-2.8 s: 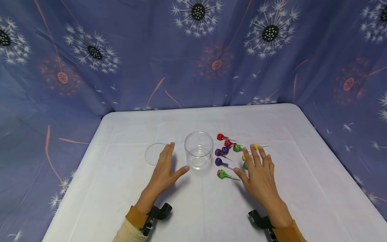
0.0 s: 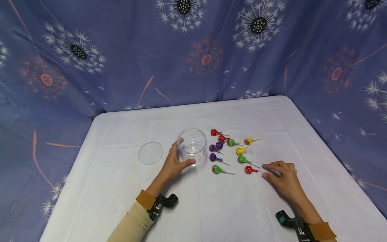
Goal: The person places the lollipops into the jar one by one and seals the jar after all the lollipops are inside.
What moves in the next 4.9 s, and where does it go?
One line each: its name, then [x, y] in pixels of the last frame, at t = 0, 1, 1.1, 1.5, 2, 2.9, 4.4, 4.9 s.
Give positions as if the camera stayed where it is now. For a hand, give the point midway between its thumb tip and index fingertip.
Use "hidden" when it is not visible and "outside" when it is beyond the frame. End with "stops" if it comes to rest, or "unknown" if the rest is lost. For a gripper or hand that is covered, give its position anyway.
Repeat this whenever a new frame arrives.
red lollipop: [250, 170] [250, 171] [250, 170] [250, 170] [258, 171] [231, 151] [186, 154] [187, 154]
right hand: [268, 171] [266, 174] [267, 174] [268, 173] [265, 164] [237, 142] [186, 146] [186, 146]

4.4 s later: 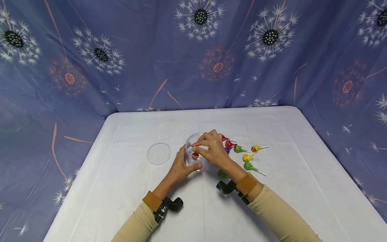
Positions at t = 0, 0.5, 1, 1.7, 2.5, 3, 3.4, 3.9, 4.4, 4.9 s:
yellow lollipop: [248, 157] [248, 157] [248, 157] [248, 157] [248, 157] [248, 157] [254, 159] [251, 149] [232, 141] [210, 143]
right hand: [195, 148] [195, 148] [207, 142] [262, 139] [263, 150] [262, 152] [262, 150] [260, 140] [241, 130] [216, 134]

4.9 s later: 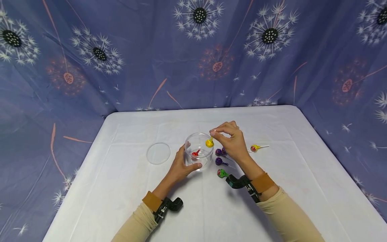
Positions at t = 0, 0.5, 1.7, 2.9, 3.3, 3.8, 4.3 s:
yellow lollipop: [210, 143] [203, 151] [201, 156] stops
right hand: [216, 133] [204, 143] [208, 141] [270, 139] [270, 144] [269, 146] [271, 143]

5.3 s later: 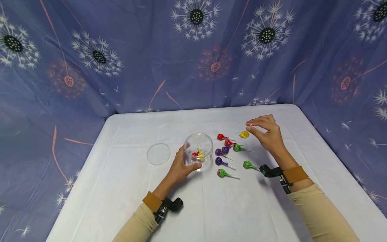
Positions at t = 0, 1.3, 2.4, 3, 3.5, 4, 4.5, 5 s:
yellow lollipop with red print: [245, 134] [206, 150] [207, 158] stops
right hand: [251, 126] [208, 144] [229, 137] [258, 158] [264, 170] [264, 173] [265, 172] [265, 168]

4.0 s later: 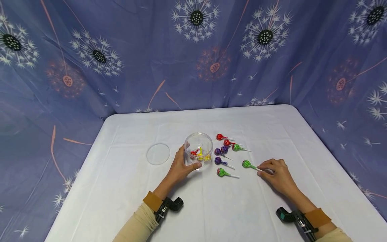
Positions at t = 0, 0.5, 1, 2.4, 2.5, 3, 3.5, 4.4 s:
green lollipop: [248, 165] [248, 164] [248, 164] [219, 139] [214, 139] [200, 146] [196, 152] [195, 160]
right hand: [263, 172] [263, 172] [264, 168] [224, 131] [219, 131] [201, 139] [196, 146] [214, 138]

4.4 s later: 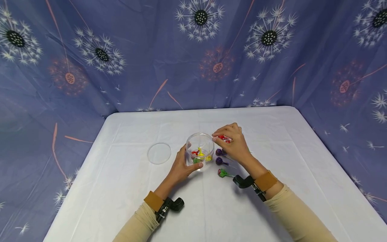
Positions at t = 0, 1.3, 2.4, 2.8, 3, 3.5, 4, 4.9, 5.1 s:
green lollipop: [239, 148] [239, 148] [239, 149] [240, 148] [243, 148] [245, 143] [233, 139] [205, 149] [203, 151]
right hand: [216, 138] [252, 148] [253, 151] [254, 147] [253, 144] [251, 136] [238, 129] [207, 141] [205, 144]

